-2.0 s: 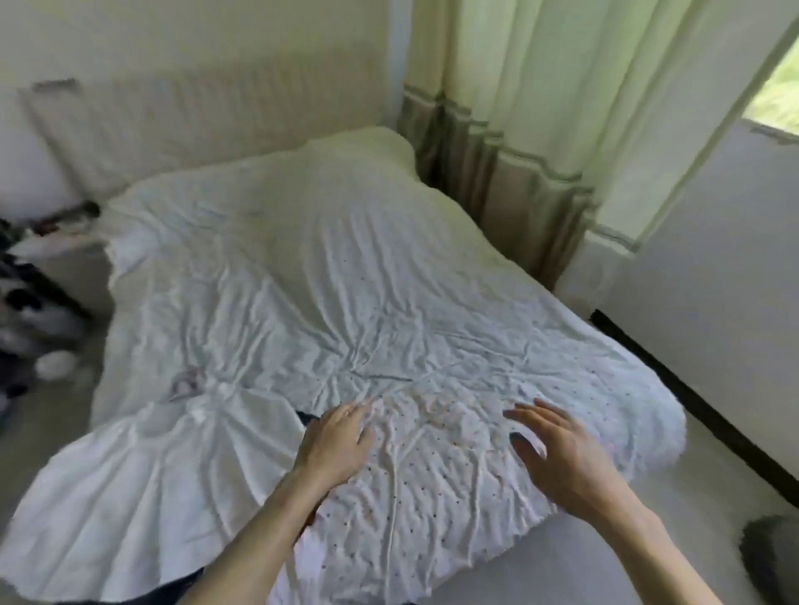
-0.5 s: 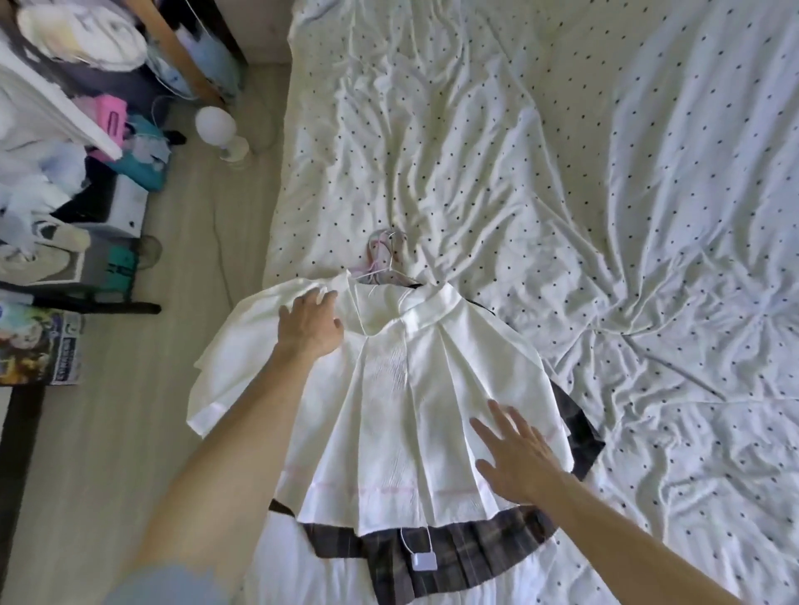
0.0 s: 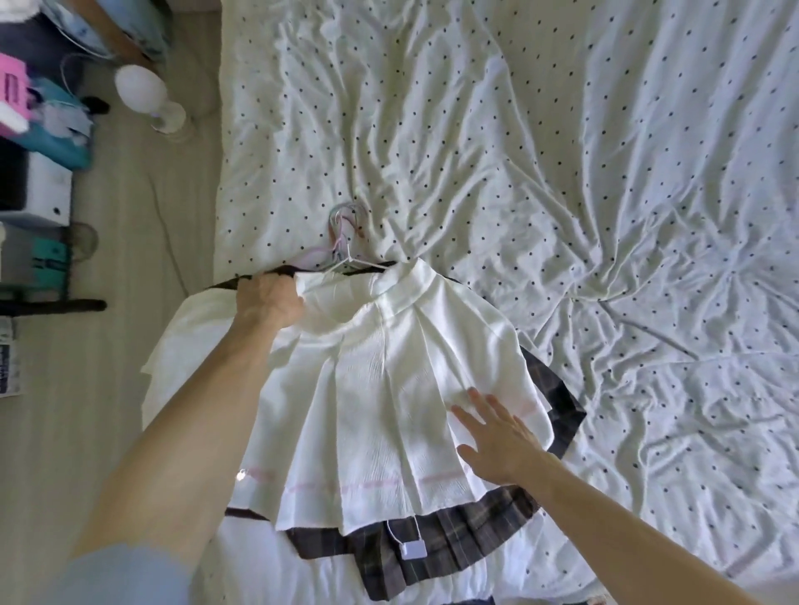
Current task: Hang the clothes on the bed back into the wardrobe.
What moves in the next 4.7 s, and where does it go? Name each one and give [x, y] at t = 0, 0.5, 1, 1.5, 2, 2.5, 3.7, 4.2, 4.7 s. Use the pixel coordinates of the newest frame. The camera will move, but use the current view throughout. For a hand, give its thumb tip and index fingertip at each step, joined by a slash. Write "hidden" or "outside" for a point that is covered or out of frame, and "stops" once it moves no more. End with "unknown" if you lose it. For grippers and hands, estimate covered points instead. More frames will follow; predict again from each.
white pleated skirt on hanger: [368, 393] [459, 470] outside outside outside outside outside hidden outside
left hand: [295, 295]/[282, 292] [427, 462]/[413, 470] outside unknown
right hand: [460, 442]/[453, 400] [520, 516]/[509, 483] outside unknown

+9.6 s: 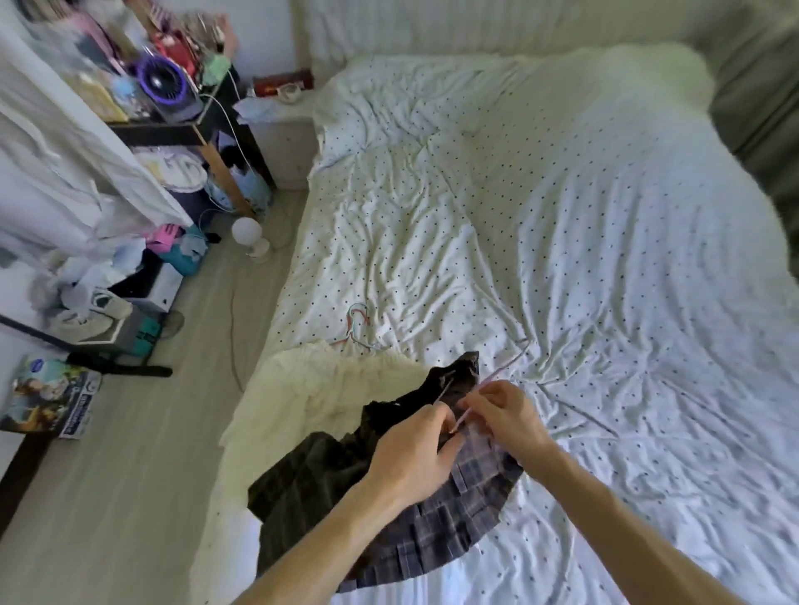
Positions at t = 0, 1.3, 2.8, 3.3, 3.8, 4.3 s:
brown plaid skirt on hanger: [387, 499] outside outside outside outside outside

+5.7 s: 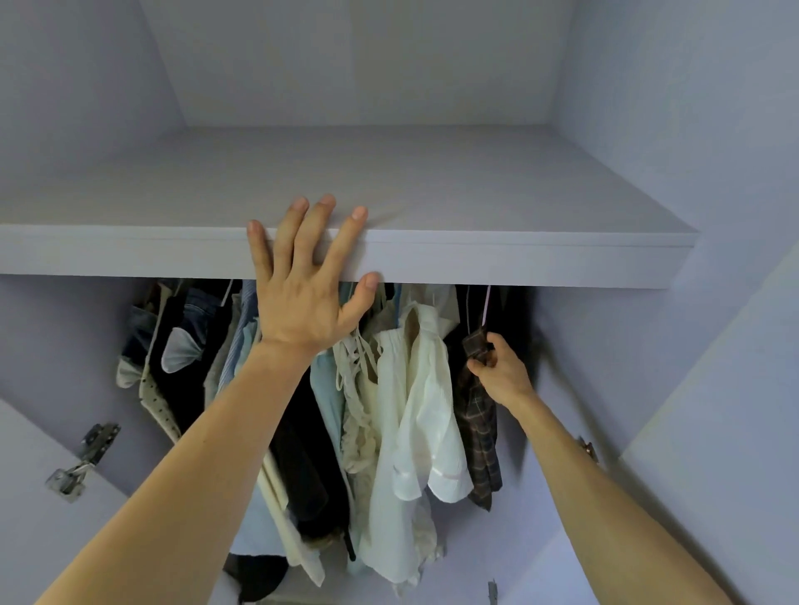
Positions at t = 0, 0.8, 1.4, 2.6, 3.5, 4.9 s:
brown plaid skirt on hanger: [477, 418] [472, 402] hidden hidden hidden hidden
left hand: [371, 265]/[352, 204] [325, 430]/[317, 367] unknown
right hand: [467, 362]/[479, 337] [457, 433]/[464, 389] unknown

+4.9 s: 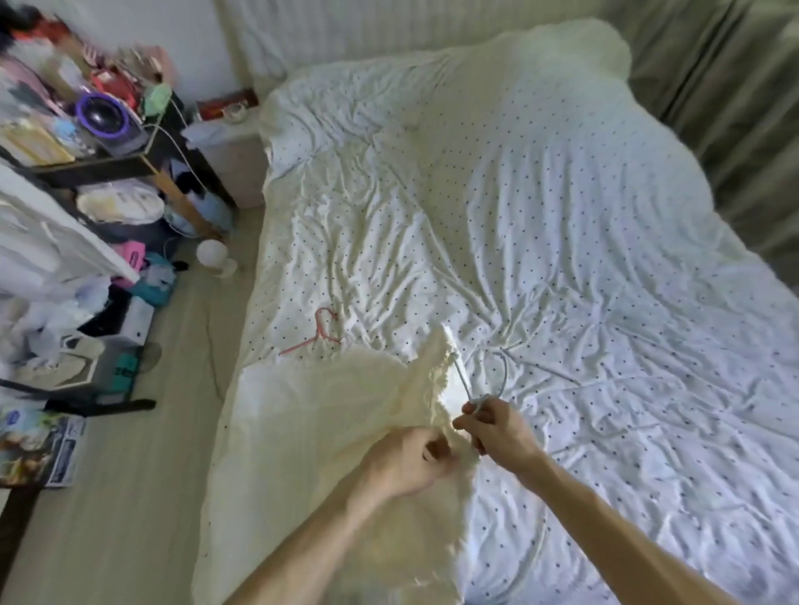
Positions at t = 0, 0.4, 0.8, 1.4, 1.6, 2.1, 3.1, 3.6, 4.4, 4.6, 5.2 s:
cream ruffled skirt on hanger: [406, 474] outside hidden hidden hidden hidden hidden hidden hidden hidden hidden
left hand: [457, 458]/[444, 453] [759, 366]/outside outside unknown
right hand: [461, 430]/[470, 426] outside unknown

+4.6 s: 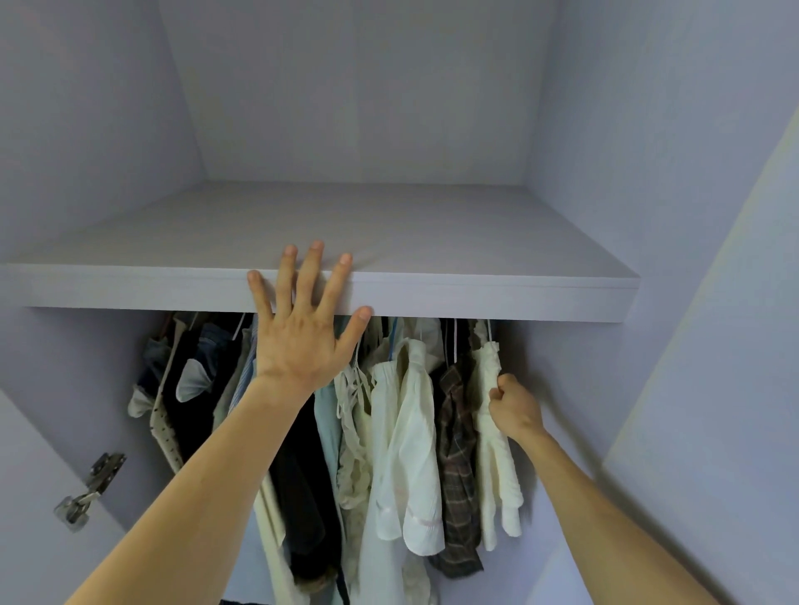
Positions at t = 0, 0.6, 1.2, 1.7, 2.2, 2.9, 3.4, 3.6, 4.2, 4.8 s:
cream ruffled skirt on hanger: [494, 443] [494, 432] [480, 470] hidden hidden hidden hidden hidden hidden hidden
left hand: [365, 311]/[341, 252] [363, 312]/[339, 253] outside unknown
right hand: [500, 396]/[497, 395] [504, 401]/[505, 396] outside/[343, 585] unknown

